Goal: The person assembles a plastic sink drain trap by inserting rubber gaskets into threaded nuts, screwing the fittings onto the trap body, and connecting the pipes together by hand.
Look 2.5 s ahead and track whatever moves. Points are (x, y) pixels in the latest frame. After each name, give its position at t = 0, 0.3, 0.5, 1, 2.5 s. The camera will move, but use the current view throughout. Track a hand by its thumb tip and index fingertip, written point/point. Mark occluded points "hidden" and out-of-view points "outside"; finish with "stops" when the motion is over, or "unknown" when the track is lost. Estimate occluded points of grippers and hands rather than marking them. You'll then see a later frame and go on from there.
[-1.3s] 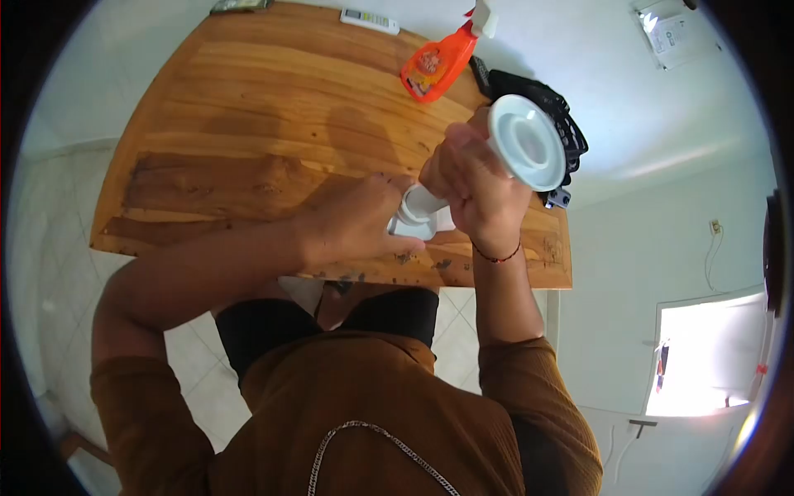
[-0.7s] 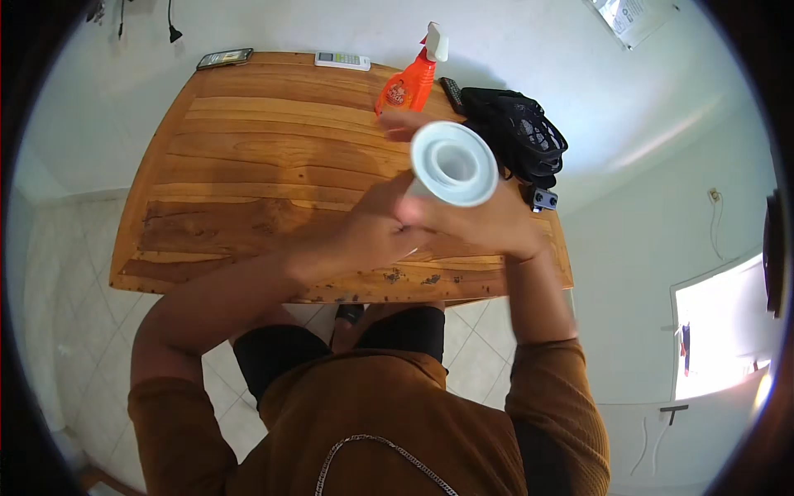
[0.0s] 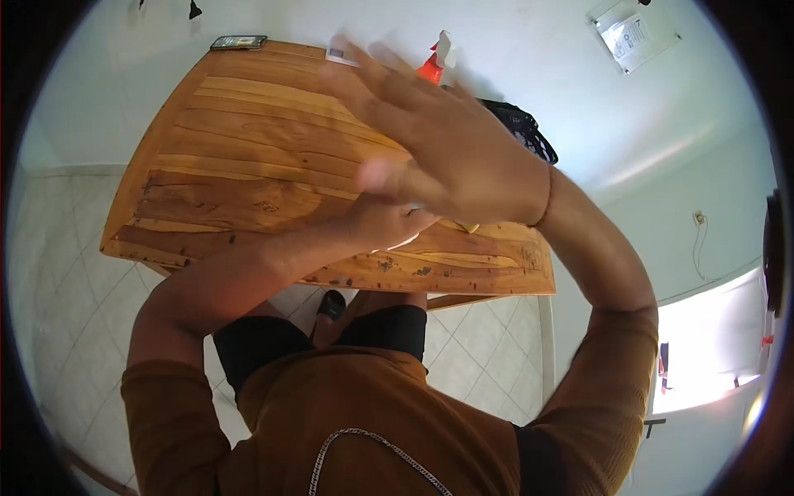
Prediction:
white plastic drain trap with flanged pipe: (445, 182) (442, 190) (430, 183) (460, 203) (392, 370)
left hand: (444, 211)/(443, 190) (444, 211)/(441, 189) (443, 211)/(443, 187) (415, 217)/(392, 159) (380, 361)/(363, 335)
right hand: (308, 120)/(312, 14) (363, 71)/(362, 9) (466, 62)/(438, 11) (501, 213)/(503, 168) (466, 377)/(438, 371)

